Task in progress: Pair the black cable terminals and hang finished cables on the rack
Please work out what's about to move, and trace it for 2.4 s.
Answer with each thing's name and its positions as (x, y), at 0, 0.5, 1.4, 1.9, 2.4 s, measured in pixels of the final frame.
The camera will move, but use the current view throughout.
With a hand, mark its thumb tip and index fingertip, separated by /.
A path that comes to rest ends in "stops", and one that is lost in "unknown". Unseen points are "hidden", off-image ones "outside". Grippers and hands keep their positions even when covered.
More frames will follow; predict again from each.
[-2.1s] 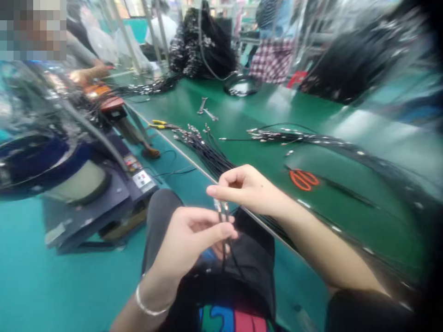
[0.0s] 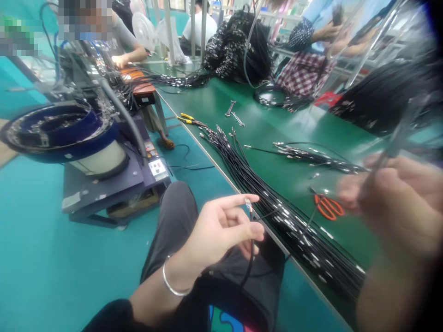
black pen-shaped tool: hidden (340, 191) (345, 218) (325, 192) (388, 185)
black cable with metal terminals: (251, 263) (253, 257) (258, 265) (257, 265) (234, 249)
left hand: (268, 230)/(260, 200) (272, 230)/(260, 201) (274, 238)/(262, 203) (274, 239)/(262, 204) (246, 219)/(237, 187)

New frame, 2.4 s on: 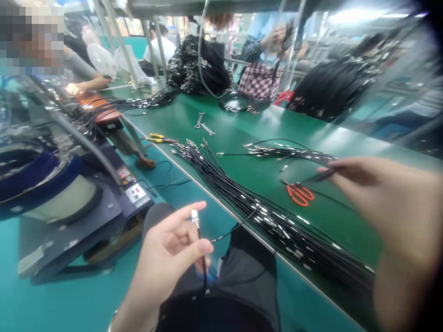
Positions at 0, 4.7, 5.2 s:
black pen-shaped tool: (324, 175) (341, 216) (341, 216)
left hand: (212, 239)/(204, 204) (374, 162)/(350, 174) (335, 149)/(346, 158)
right hand: (330, 175)/(330, 169) outside unknown

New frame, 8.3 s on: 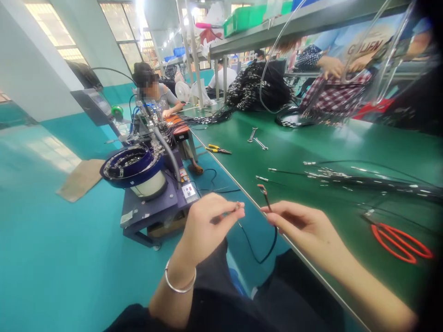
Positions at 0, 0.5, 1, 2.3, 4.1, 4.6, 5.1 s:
black cable with metal terminals: (267, 256) (249, 263) (251, 271) (282, 316) (372, 302) stops
black cable with metal terminals: hidden hidden hidden (368, 217) (368, 217) hidden (383, 298)
left hand: (243, 212)/(244, 213) (258, 220)/(252, 220) (259, 219)/(256, 222) (312, 271)/(308, 260) (281, 178)/(275, 184) (302, 179)/(311, 189) (411, 225)/(424, 251)
right hand: (265, 216)/(265, 218) (255, 251)/(264, 258) (253, 257)/(265, 267) (271, 227)/(300, 249) unknown

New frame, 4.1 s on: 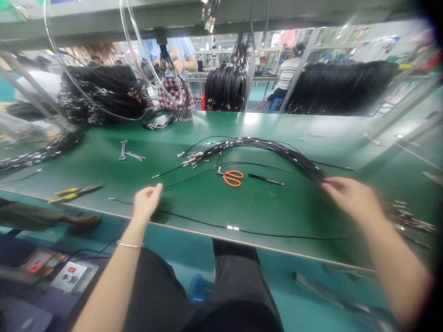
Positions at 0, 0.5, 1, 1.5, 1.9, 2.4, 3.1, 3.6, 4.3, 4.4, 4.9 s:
black cable with metal terminals: (260, 164) (258, 162) (182, 269) (175, 225) (179, 249) (158, 272) (169, 298) (190, 309) (194, 308) (195, 310) (197, 311)
left hand: (160, 186)/(159, 194) (173, 177)/(185, 179) (213, 182)/(226, 190) (143, 202)/(166, 208) (165, 231)/(180, 243) (139, 231)/(146, 248) (153, 253)/(152, 255) (190, 273)/(181, 276) (194, 291)/(185, 287) (194, 293)/(185, 288) (188, 282)/(178, 293)

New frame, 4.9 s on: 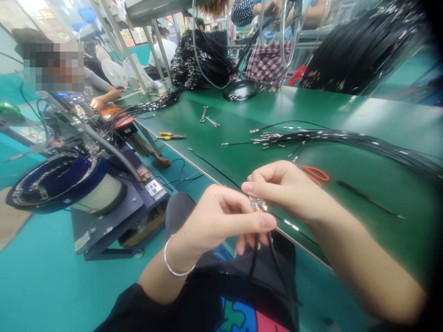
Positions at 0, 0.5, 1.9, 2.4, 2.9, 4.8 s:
black cable with metal terminals: (253, 260) (253, 260) (228, 234) (266, 229) (292, 225) (292, 225)
left hand: (279, 231)/(261, 234) (280, 229)/(263, 235) (246, 191)/(239, 201) unknown
right hand: (237, 193)/(273, 201) (237, 192)/(271, 201) (248, 229)/(251, 242) unknown

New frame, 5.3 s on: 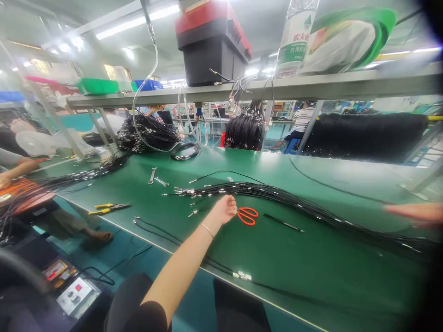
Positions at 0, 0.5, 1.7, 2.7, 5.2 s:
black cable with metal terminals: (325, 187) (221, 279) (190, 272) outside (239, 278)
left hand: (234, 195)/(236, 200) (216, 227)/(217, 238) (174, 271)/(177, 267) (154, 295)/(160, 302) (242, 320)/(245, 327)

